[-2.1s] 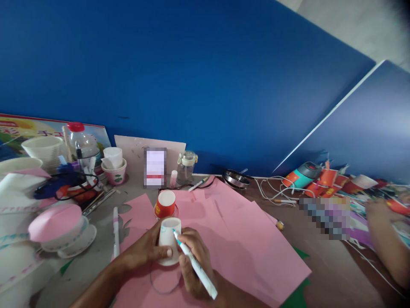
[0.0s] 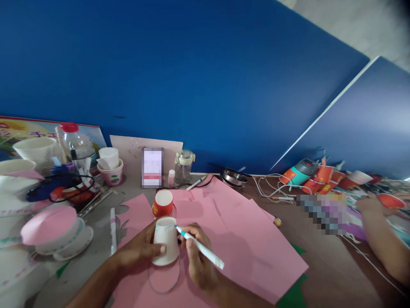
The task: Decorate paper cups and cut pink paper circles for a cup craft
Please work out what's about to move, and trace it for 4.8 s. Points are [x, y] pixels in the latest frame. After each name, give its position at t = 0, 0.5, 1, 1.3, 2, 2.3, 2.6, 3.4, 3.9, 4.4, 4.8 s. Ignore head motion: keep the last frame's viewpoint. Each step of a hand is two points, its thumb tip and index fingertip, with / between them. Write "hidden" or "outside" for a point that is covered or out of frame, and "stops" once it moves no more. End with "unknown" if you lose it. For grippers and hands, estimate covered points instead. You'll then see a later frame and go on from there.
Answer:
white marker with teal tip: [200, 247] [194, 262] [193, 261] [194, 262] [203, 244] [203, 244] [203, 244] [201, 251] [200, 250] [206, 244] [199, 251]
right hand: [191, 238]/[181, 233] [182, 259]/[174, 243] [182, 259]/[173, 241] [182, 256]/[173, 242] [194, 236]/[183, 237] [194, 235]/[183, 233] [194, 235]/[184, 235] [190, 241]/[180, 236] [190, 242]/[181, 236] [200, 236]/[189, 227] [191, 246]/[182, 236]

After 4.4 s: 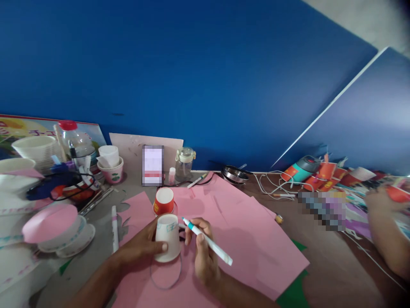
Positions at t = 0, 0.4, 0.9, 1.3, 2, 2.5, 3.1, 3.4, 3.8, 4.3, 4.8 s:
white marker with teal tip: [208, 241] [201, 249] [198, 252] [201, 248] [199, 249] [202, 244] [204, 243] [202, 248] [195, 272] [189, 277] [194, 273]
left hand: [167, 249]/[177, 225] [169, 245]/[178, 227] [169, 244]/[177, 228] [169, 244]/[176, 228] [169, 244]/[176, 228] [168, 244]/[177, 226] [168, 240]/[178, 225] [169, 250]/[177, 232] [169, 248]/[177, 230] [169, 241]/[180, 221] [167, 244]/[177, 222]
right hand: [201, 234]/[190, 225] [193, 243]/[183, 233] [189, 246]/[179, 238] [192, 240]/[182, 235] [190, 243]/[180, 236] [193, 237]/[184, 236] [196, 236]/[187, 231] [193, 243]/[185, 234] [181, 273]/[175, 250] [173, 278]/[170, 254] [180, 264]/[174, 250]

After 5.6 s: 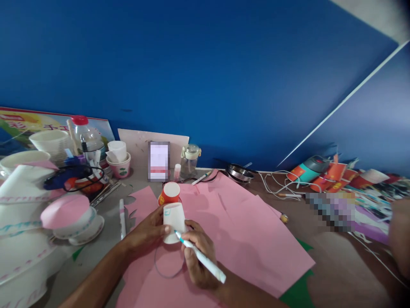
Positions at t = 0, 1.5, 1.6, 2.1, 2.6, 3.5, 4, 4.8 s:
white marker with teal tip: [200, 256] [202, 256] [204, 254] [202, 250] [206, 242] [210, 229] [220, 220] [210, 215]
right hand: [187, 249]/[180, 238] [188, 248]/[180, 249] [190, 247]/[181, 246] [190, 242]/[182, 239] [196, 234]/[186, 234] [201, 222]/[193, 228] [214, 211]/[204, 212] [203, 210]/[206, 195]

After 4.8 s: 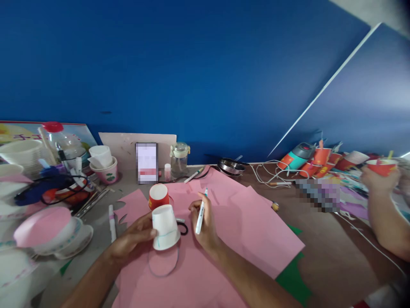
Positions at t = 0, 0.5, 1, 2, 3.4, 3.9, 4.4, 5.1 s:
white paper cup with teal drawing: [165, 228] [165, 243] [163, 241] [161, 236] stops
white marker with teal tip: [202, 212] [192, 211] [189, 213] [185, 217] stops
left hand: [157, 232]/[170, 213] [154, 247]/[176, 225] unknown
right hand: [195, 208]/[197, 193] [192, 216]/[189, 193] [185, 217]/[184, 197] [182, 220]/[178, 203] stops

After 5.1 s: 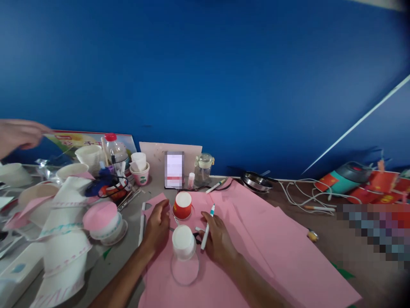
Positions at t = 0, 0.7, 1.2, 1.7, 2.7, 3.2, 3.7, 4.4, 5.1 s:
white marker with teal tip: [208, 228] [208, 227] [207, 227] [207, 227] [208, 196] [212, 195] [211, 196] [210, 197] [206, 199]
right hand: [204, 232]/[201, 214] [205, 232]/[201, 214] [204, 232]/[201, 213] [203, 232]/[199, 214] [207, 198]/[203, 187] [210, 198]/[208, 186] [208, 198]/[206, 187] [207, 199]/[205, 188] [203, 201]/[200, 189]

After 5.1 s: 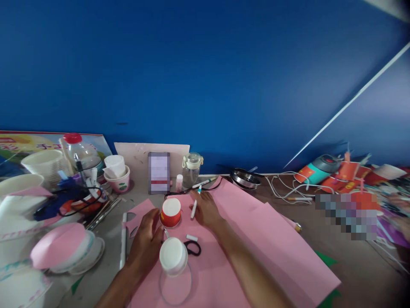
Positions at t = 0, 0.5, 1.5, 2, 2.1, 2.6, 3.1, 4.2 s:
white marker with teal tip: [196, 202] [196, 201] [202, 238] [213, 224] [208, 223] [174, 227] [185, 234] [167, 247]
small white marker cap: [192, 238] [192, 238] [192, 238] [197, 220] [190, 219] [152, 228] [139, 217] [143, 221]
left hand: [161, 224]/[159, 209] [162, 223]/[160, 209] [160, 223]/[157, 207] [144, 222]/[146, 217] [143, 224]/[148, 223] [153, 228]/[154, 224] [140, 217]/[142, 216] [145, 224]/[149, 221]
right hand: [192, 205]/[189, 192] [192, 205]/[189, 192] [197, 242]/[191, 226] [201, 225]/[201, 213] [196, 222]/[194, 210] [161, 230]/[156, 215] [180, 231]/[161, 222] [157, 246]/[151, 244]

